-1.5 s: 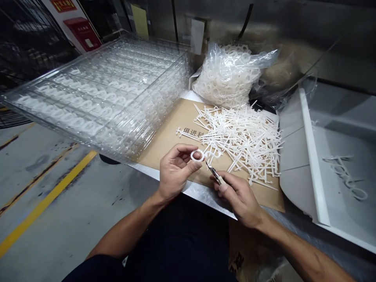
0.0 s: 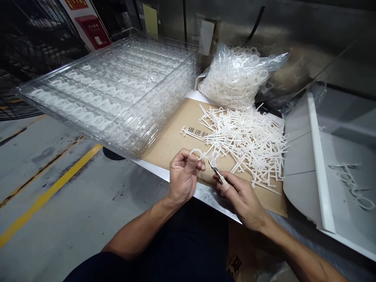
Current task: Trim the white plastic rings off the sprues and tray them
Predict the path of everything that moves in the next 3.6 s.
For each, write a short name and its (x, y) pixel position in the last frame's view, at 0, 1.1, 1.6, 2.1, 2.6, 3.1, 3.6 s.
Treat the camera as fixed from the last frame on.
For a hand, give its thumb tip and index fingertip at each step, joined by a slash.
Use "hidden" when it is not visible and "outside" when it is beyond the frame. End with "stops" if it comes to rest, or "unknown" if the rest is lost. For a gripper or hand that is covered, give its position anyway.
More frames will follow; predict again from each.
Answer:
cream-handled side cutters: (218, 175) (218, 176) (218, 177) (219, 177) (222, 169) stops
white plastic ring: (196, 156) (201, 164) stops
white plastic sprue: (210, 153) (226, 165) (226, 165) (226, 165) hidden hidden hidden
left hand: (197, 155)/(194, 164) (204, 171)/(202, 157) (205, 172)/(201, 158) (206, 173)/(201, 159) (205, 173)/(202, 159) (207, 174)/(206, 160) (206, 171)/(205, 158)
right hand: (221, 181)/(212, 178) (220, 181)/(216, 190) (220, 182)/(216, 190) (221, 182)/(215, 190) (225, 171)/(216, 182) (228, 173)/(217, 181) (229, 171)/(218, 180)

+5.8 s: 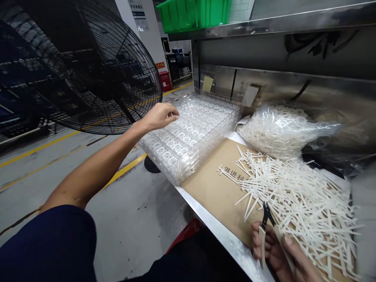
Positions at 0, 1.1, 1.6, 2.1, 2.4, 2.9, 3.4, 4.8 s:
cream-handled side cutters: (269, 222) (278, 248) (262, 235) (258, 235) (256, 236) (255, 237) (251, 220) (266, 207)
left hand: (179, 119)/(181, 119) (263, 248)/(258, 255) (249, 232)/(245, 245) (248, 231)/(243, 244) (248, 233)/(240, 243) (249, 236)/(239, 243) (244, 220)/(237, 232) outside
right hand: (282, 234)/(257, 226) (288, 248)/(280, 259) (271, 229)/(269, 254) (266, 229)/(257, 244) (260, 230)/(254, 246) (258, 233)/(253, 247) (253, 219)/(248, 231) (258, 224)/(265, 205)

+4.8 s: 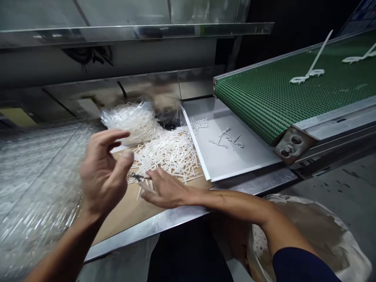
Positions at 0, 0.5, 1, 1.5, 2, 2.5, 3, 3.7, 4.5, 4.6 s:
cream-handled side cutters: (141, 180) (139, 202) (140, 198) (146, 193) (151, 191) (150, 195) (149, 197) (147, 197) (146, 200) (146, 200)
white plastic ring: hidden (212, 139) (186, 127) (100, 209) (118, 196) (121, 195) (124, 196) (123, 199) (130, 201) (130, 201)
white plastic sprue: (222, 137) (224, 135) (201, 123) (159, 154) (120, 183) (125, 180) (131, 185) hidden hidden hidden
white plastic ring: hidden hidden (205, 118) (169, 142) (130, 168) hidden hidden hidden (139, 182) (139, 182)
left hand: (133, 148)/(130, 131) (209, 140)/(211, 140) (190, 126)/(187, 129) (103, 207)/(103, 207) (112, 198)/(121, 197) (123, 200)/(125, 195) (122, 203)/(128, 198) (130, 205)/(119, 189) (136, 206)/(126, 194) (136, 206)/(126, 195)
right hand: (139, 197)/(144, 179) (147, 211)/(150, 188) (150, 208)/(149, 187) (156, 202)/(147, 185) (153, 199)/(147, 190) (153, 200)/(148, 195) (151, 202)/(147, 200) (149, 201)/(150, 207) (147, 201)/(148, 210) (147, 201)/(147, 210)

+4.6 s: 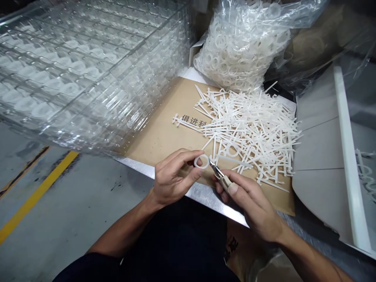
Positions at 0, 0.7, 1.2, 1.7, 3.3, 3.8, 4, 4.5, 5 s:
cream-handled side cutters: (220, 175) (220, 175) (220, 173) (218, 174) hidden hidden hidden (329, 166) (331, 160)
left hand: (202, 170)/(205, 153) (202, 168)/(205, 153) (204, 169)/(205, 153) (203, 169)/(202, 153) (51, 33)/(55, 29) (147, 100)/(158, 89) (220, 140)/(221, 129) (240, 151)/(251, 146) (255, 164)/(259, 164)
right hand: (226, 182)/(212, 183) (227, 182)/(212, 184) (225, 179)/(215, 193) (222, 178)/(213, 193) unknown

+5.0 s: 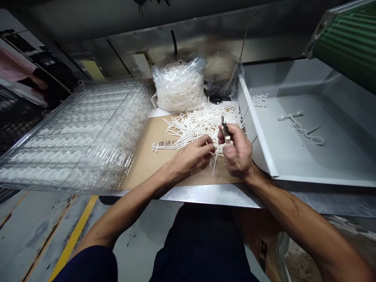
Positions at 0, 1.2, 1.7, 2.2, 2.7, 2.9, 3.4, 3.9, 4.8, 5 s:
cream-handled side cutters: (226, 133) (190, 172) (194, 166) (191, 165) (188, 169) (187, 171) (190, 167) (191, 161) (190, 167) (190, 167)
white plastic sprue: hidden (166, 148) (177, 147) (187, 154) (166, 148) (171, 149) (170, 163) (170, 163) hidden hidden
white plastic ring: hidden (155, 151) (166, 153) (170, 154) (162, 159) (167, 162) hidden hidden (164, 157) (167, 158)
left hand: (210, 154)/(214, 153) (154, 150)/(153, 153) (164, 152)/(163, 155) (170, 155)/(168, 158) (159, 161)/(162, 162) (162, 167)/(165, 167) (162, 157)/(162, 155) (173, 155)/(177, 152) (172, 159)/(161, 153) (178, 161)/(165, 155)
right hand: (224, 145)/(218, 129) (193, 182)/(186, 170) (194, 171)/(189, 167) (192, 167)/(191, 175) (190, 171)/(191, 183) (189, 173)/(190, 183) (193, 171)/(187, 170) (196, 163)/(188, 167) (193, 169)/(188, 173) (191, 170)/(187, 172)

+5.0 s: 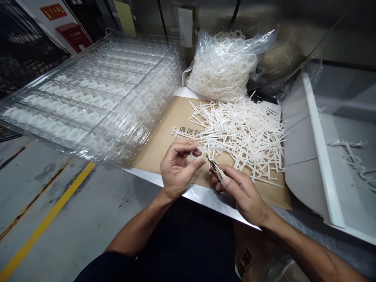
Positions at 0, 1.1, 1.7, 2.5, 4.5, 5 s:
white plastic ring: (197, 154) (200, 156) (201, 157) (201, 156) outside hidden
left hand: (208, 161)/(196, 149) (210, 165)/(200, 152) (210, 165)/(202, 152) (211, 165)/(203, 151) outside (74, 80)/(74, 83)
right hand: (220, 176)/(210, 173) (220, 176)/(210, 174) (221, 175)/(213, 180) (221, 174)/(215, 182) unknown

